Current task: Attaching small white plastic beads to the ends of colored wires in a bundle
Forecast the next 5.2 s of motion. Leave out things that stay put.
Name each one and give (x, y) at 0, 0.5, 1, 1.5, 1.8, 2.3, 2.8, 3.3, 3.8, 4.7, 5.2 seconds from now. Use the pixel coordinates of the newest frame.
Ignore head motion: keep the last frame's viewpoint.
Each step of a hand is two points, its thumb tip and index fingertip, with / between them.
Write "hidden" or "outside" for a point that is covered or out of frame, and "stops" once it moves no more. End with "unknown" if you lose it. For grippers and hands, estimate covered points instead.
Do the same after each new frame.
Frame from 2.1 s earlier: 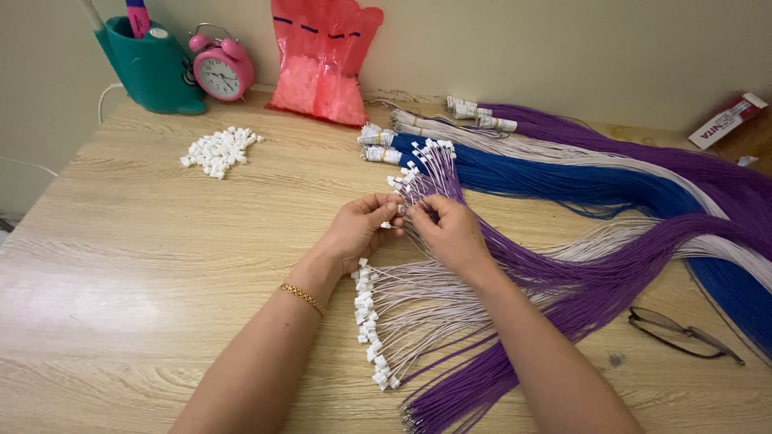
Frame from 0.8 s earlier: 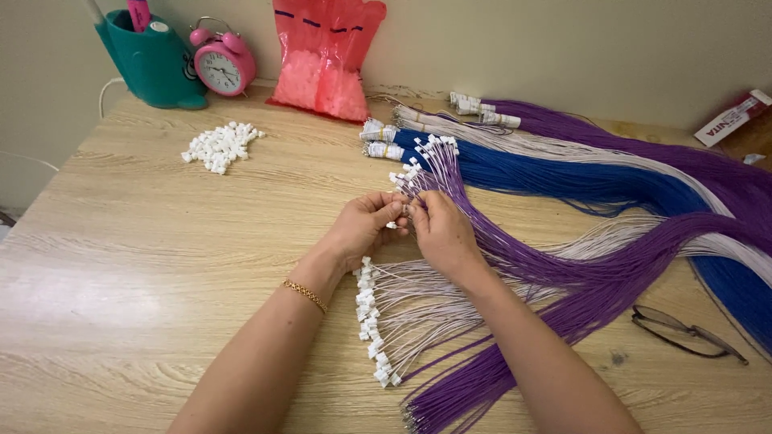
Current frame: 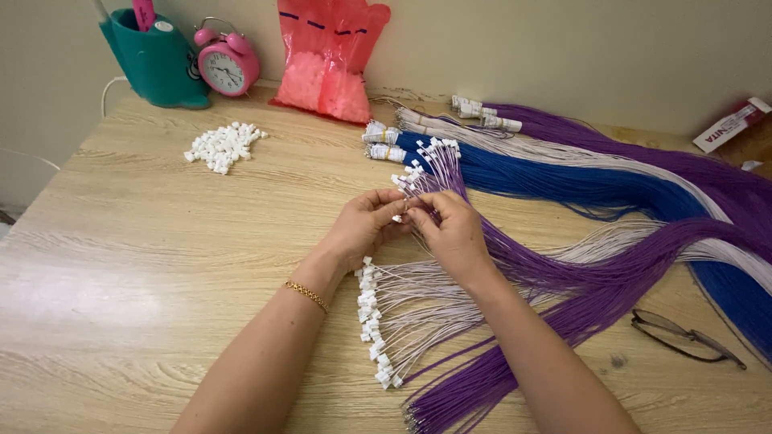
thin purple wire: (410, 205) (419, 207) (423, 196) hidden hidden hidden hidden hidden hidden hidden hidden
right hand: (411, 212)/(411, 204) (425, 214)/(425, 204) (429, 199)/(427, 196) (418, 215)/(421, 210) (420, 210)/(421, 208) (418, 215)/(416, 211) (422, 213)/(419, 211) (422, 217)/(421, 214) (419, 217)/(423, 215) (416, 220)/(419, 220) (426, 212)/(423, 212)

